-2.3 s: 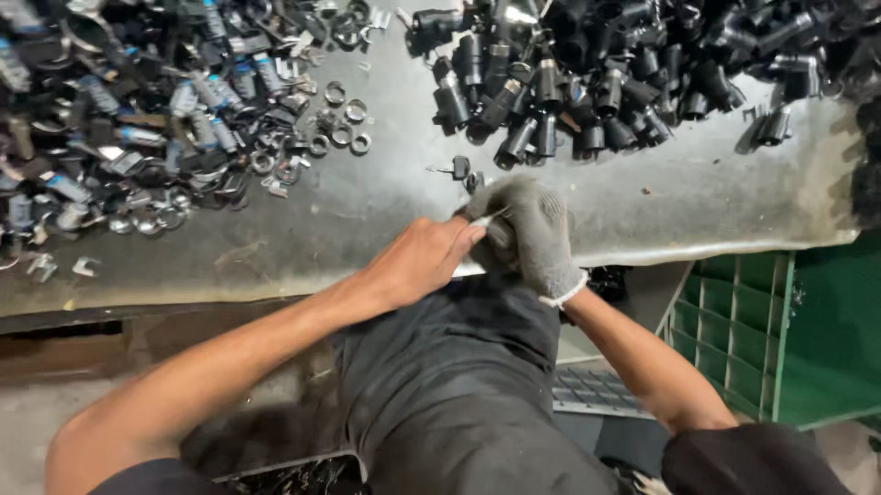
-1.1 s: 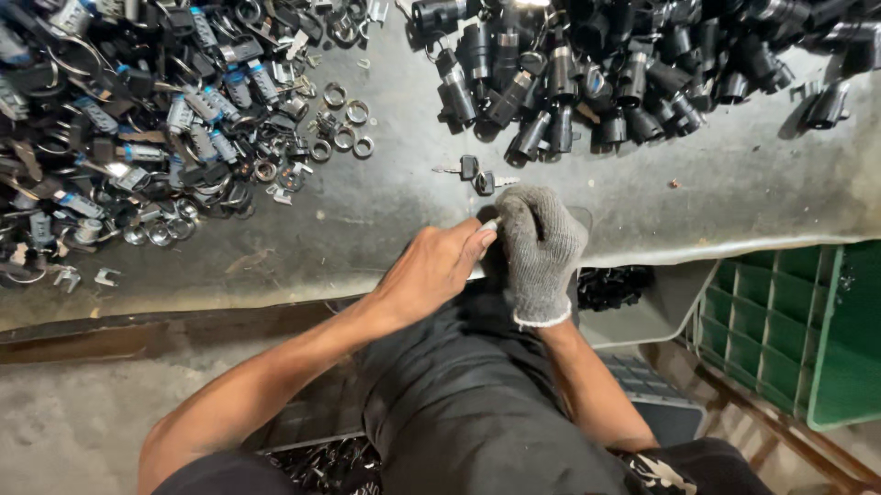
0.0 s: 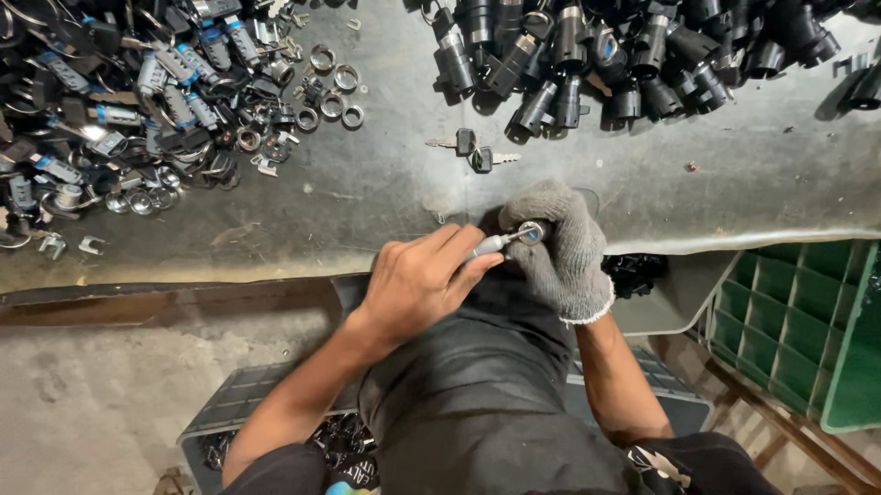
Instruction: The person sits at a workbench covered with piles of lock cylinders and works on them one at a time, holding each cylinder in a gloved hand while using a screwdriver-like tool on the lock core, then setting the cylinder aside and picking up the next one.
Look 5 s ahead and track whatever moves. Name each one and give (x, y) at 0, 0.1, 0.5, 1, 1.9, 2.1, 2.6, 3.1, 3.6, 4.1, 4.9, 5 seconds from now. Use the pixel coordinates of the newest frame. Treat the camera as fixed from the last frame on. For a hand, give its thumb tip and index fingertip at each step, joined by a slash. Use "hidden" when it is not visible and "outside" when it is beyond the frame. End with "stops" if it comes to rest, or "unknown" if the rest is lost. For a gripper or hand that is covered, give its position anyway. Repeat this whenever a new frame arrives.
silver screwdriver tool: (486, 246) (485, 248) (464, 258) (445, 243) (417, 220) (424, 222) (438, 238) (455, 244) (480, 240) (471, 246) (454, 211) (451, 207)
black lock cylinder: (531, 232) (531, 237) (505, 246) (493, 248) (488, 222) (490, 218) (478, 241) (493, 247) (495, 241) (500, 246) (502, 234) (483, 201)
round metal lock cap: (530, 232) (529, 238) (504, 248) (491, 248) (470, 217) (473, 217) (478, 240) (493, 247) (496, 241) (503, 246) (502, 234) hidden
left hand: (495, 260)/(473, 249) (493, 262)/(473, 246) (472, 273)/(453, 250) (446, 261)/(432, 235) (423, 234)/(405, 218) (428, 233)/(407, 222) (438, 250)/(406, 239) (449, 255)/(428, 239) (442, 258)/(435, 234) (470, 265)/(462, 241) (441, 238)/(455, 221) (454, 214)/(439, 208)
right hand: (518, 232)/(523, 197) (522, 245)/(518, 196) (496, 248)/(502, 218) (476, 262)/(469, 202) (468, 237)/(467, 198) (475, 232)/(469, 196) (457, 261)/(471, 238) (456, 264)/(478, 247) (449, 248)/(462, 245) (447, 289)/(430, 225) (452, 227)/(442, 225) (465, 190)/(449, 181)

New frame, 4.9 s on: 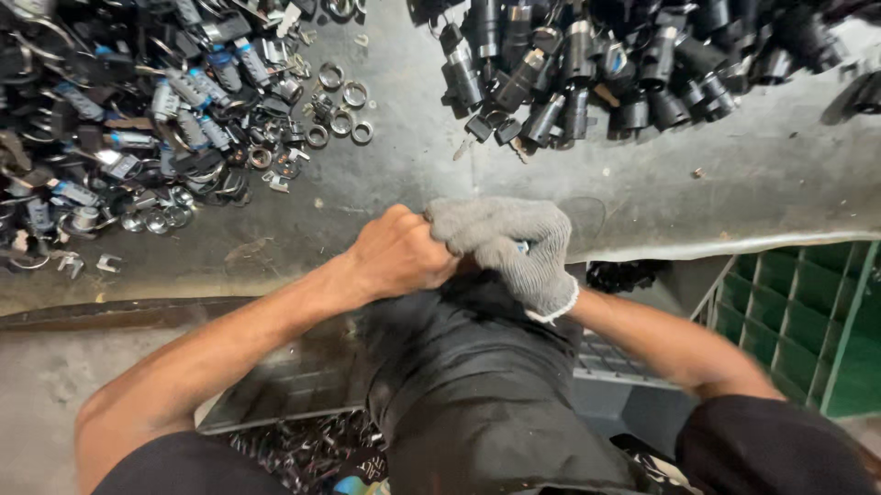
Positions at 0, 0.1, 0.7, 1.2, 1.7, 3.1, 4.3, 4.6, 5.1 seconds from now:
silver screwdriver tool: (471, 222) (469, 217) hidden hidden (427, 225) (474, 217) (476, 218) (481, 216) (485, 213)
black lock cylinder: (523, 247) (506, 217) hidden hidden hidden (526, 182) stops
round metal lock cap: (523, 247) hidden hidden hidden hidden (526, 180) (524, 180) stops
left hand: (459, 249)/(473, 232) (472, 225)/(456, 218) (449, 169)/(444, 203) (443, 160)/(438, 195) (441, 195)/(468, 191) (466, 228)/(486, 189) (478, 225)/(485, 191) stops
right hand: (472, 241)/(462, 239) (487, 207)/(470, 197) (471, 160)/(485, 149) (464, 151)/(478, 143) (476, 157)/(482, 146) (520, 190)/(511, 171) (509, 182)/(515, 183) (513, 181)/(515, 182) (498, 180)/(502, 181)

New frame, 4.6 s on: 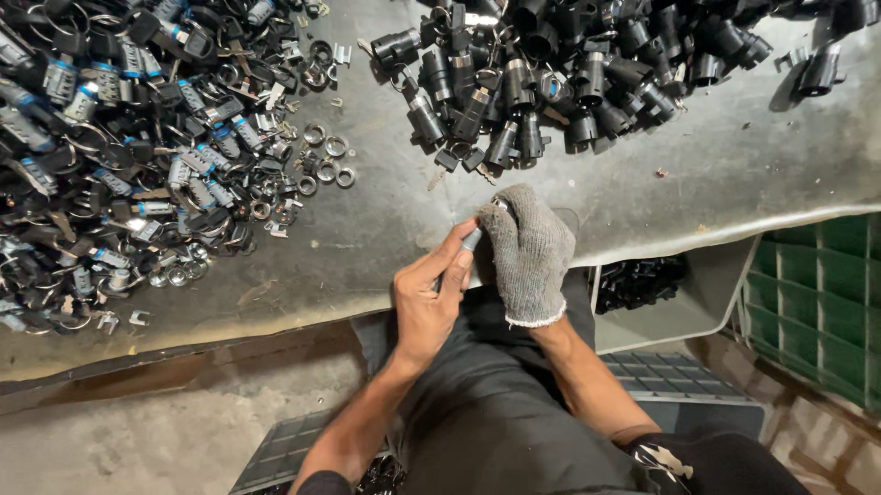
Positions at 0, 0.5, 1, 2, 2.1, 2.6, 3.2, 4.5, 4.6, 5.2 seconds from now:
silver screwdriver tool: (467, 245) (470, 241) (433, 236) (425, 209) (453, 169) (383, 218) (374, 300) (429, 304) (413, 301) (382, 323)
black lock cylinder: (501, 208) (501, 203) (548, 238) (461, 213) (468, 212) (488, 228) (468, 251) (488, 257) (493, 261) (538, 302)
pair of black-headed keys: (460, 161) (460, 161) (460, 161) (460, 161) (455, 171) (429, 219) (399, 278) (453, 285) (446, 279) hidden
round metal lock cap: (500, 205) (499, 201) (598, 187) hidden hidden hidden hidden hidden hidden hidden
left hand: (469, 253)/(467, 220) (471, 252)/(467, 218) (434, 251)/(430, 212) (437, 212)/(424, 197) (458, 181)/(455, 158) (399, 219)/(388, 202) (413, 277)/(387, 264) (450, 289)/(444, 269) (433, 286)/(421, 260) (373, 312)/(367, 310)
right hand: (489, 209)/(492, 210) (476, 209)/(481, 210) (532, 233)/(538, 223) (444, 223)/(455, 201) (450, 223)/(458, 202) (473, 242)/(483, 220) (451, 268)/(446, 237) (473, 276)/(476, 229) (480, 280)/(483, 234) (527, 317)/(521, 254)

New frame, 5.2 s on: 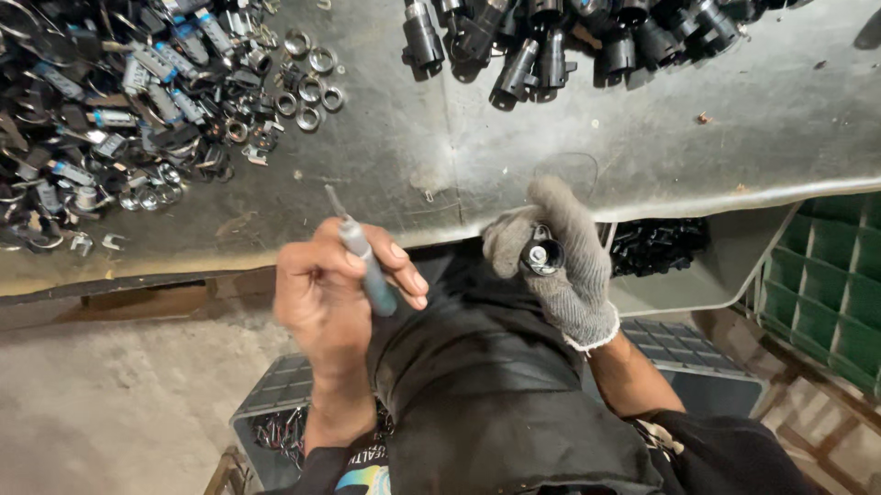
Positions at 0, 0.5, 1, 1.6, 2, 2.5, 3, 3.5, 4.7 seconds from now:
silver screwdriver tool: (365, 264) (381, 317) (433, 335) (446, 312) (446, 317) (444, 316) (457, 322) (387, 333) (455, 335)
black lock cylinder: (541, 254) (527, 281) (534, 299) (530, 301) (531, 306) (532, 309) (542, 326) (551, 343) hidden
left hand: (356, 251)/(348, 248) (431, 311)/(431, 256) (507, 341)/(495, 296) (502, 305)/(484, 290) (491, 301)/(477, 293) (488, 305)/(477, 300) (500, 319)/(470, 309) (453, 342)/(448, 303) (464, 340)/(468, 362)
right hand: (527, 269)/(528, 198) (527, 285)/(501, 250) (515, 301)/(503, 281) (507, 306)/(499, 275) (508, 312)/(500, 279) (507, 316)/(500, 281) (515, 327)/(502, 316) (513, 328)/(513, 327) (560, 281)/(495, 324)

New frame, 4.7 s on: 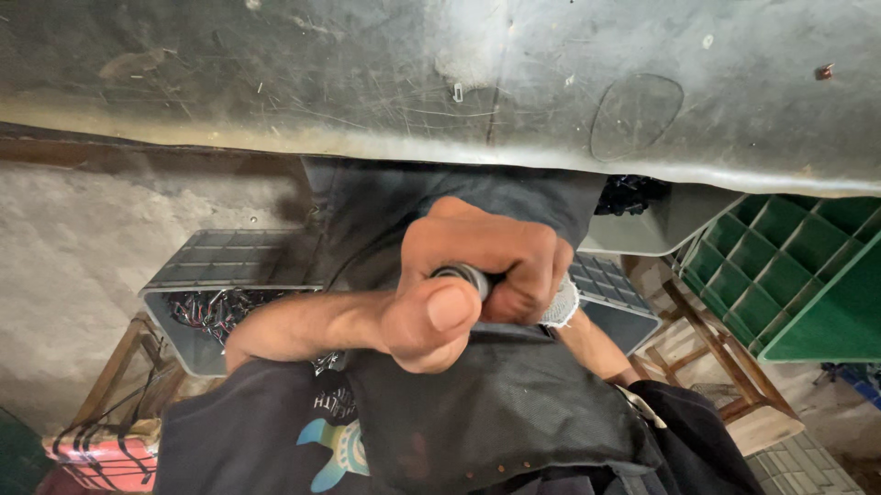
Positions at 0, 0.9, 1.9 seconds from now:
silver screwdriver tool: (461, 281) (400, 332) (408, 191)
left hand: (483, 296)/(465, 310) (368, 349)/(414, 333) (468, 216)/(428, 151)
right hand: (600, 234)/(514, 276) (484, 259)/(466, 233) (445, 209)/(447, 80)

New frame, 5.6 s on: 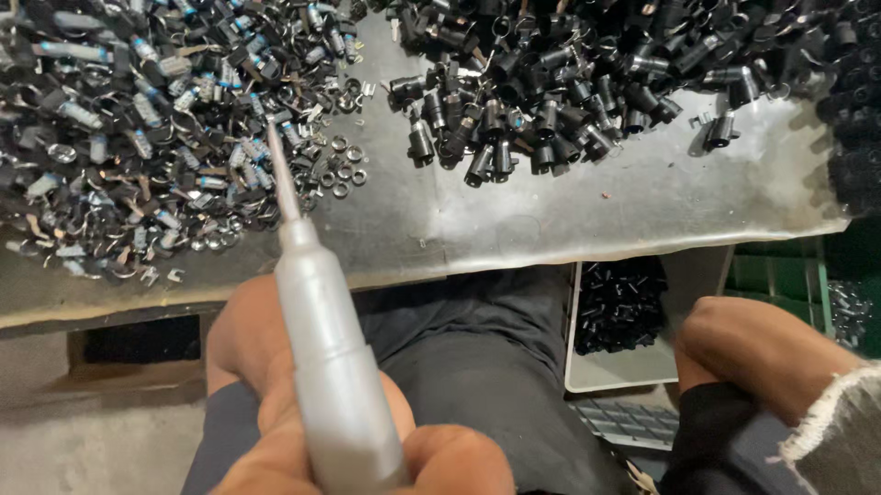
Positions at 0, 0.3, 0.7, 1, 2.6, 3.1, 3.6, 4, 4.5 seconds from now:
silver screwdriver tool: (328, 344) (321, 340) (332, 309) (383, 224) (462, 326) (507, 327) (402, 271) (402, 277) (443, 302)
black lock cylinder: hidden hidden hidden hidden hidden hidden (508, 275) (482, 302) (493, 266)
left hand: outside outside outside (442, 264)/(457, 240) (548, 348)/(546, 321) (538, 339)/(543, 331) (335, 218)/(372, 233) (317, 236)/(365, 279) (483, 291)/(469, 271)

